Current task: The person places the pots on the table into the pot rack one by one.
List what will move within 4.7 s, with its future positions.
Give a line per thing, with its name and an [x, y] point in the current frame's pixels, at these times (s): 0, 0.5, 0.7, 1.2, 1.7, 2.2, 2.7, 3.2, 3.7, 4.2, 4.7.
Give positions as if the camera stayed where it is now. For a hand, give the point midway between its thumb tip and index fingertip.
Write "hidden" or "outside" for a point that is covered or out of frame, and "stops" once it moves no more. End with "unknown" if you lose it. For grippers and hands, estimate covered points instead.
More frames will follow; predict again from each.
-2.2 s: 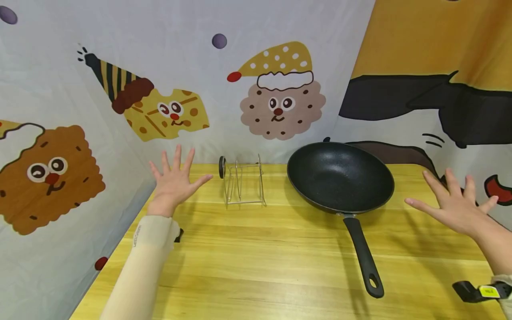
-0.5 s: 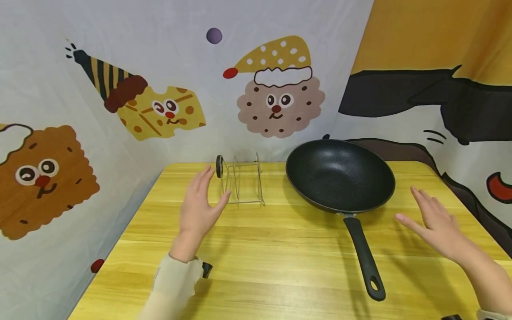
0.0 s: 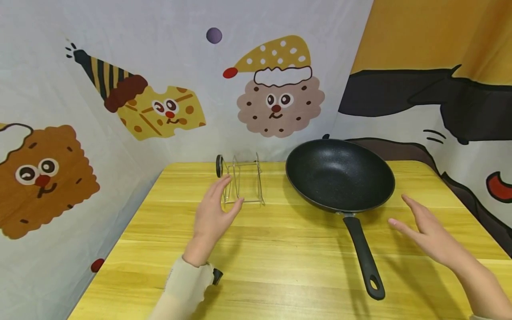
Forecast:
left hand: [239, 188] [250, 194] [254, 197] [269, 204] [283, 211] [298, 220] [315, 227] [330, 236] [351, 247] [367, 254] [380, 260]
right hand: [402, 207] [389, 214] [385, 217] [377, 220] [369, 222] [362, 223] [359, 223] [358, 222] [359, 224] [357, 228] [355, 229]

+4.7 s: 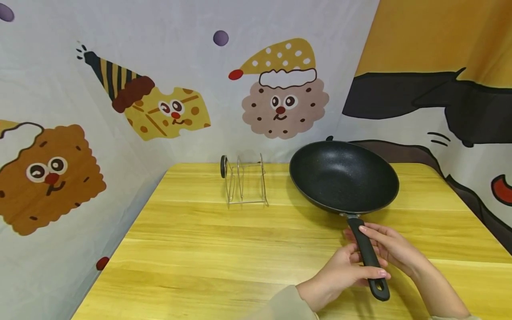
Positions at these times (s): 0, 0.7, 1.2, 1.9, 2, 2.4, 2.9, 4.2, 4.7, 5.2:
black frying pan: [345, 181] [345, 181] [342, 178] [329, 170] [328, 169] [322, 166] [312, 157] [284, 147] [262, 148] [255, 150]
left hand: [385, 261] [390, 271] [372, 267] [337, 279] [333, 283] [323, 285] [313, 275] [304, 275] [299, 272] [291, 269]
right hand: [360, 230] [359, 232] [347, 224] [320, 236] [317, 237] [308, 242] [299, 240] [282, 242] [274, 239] [267, 239]

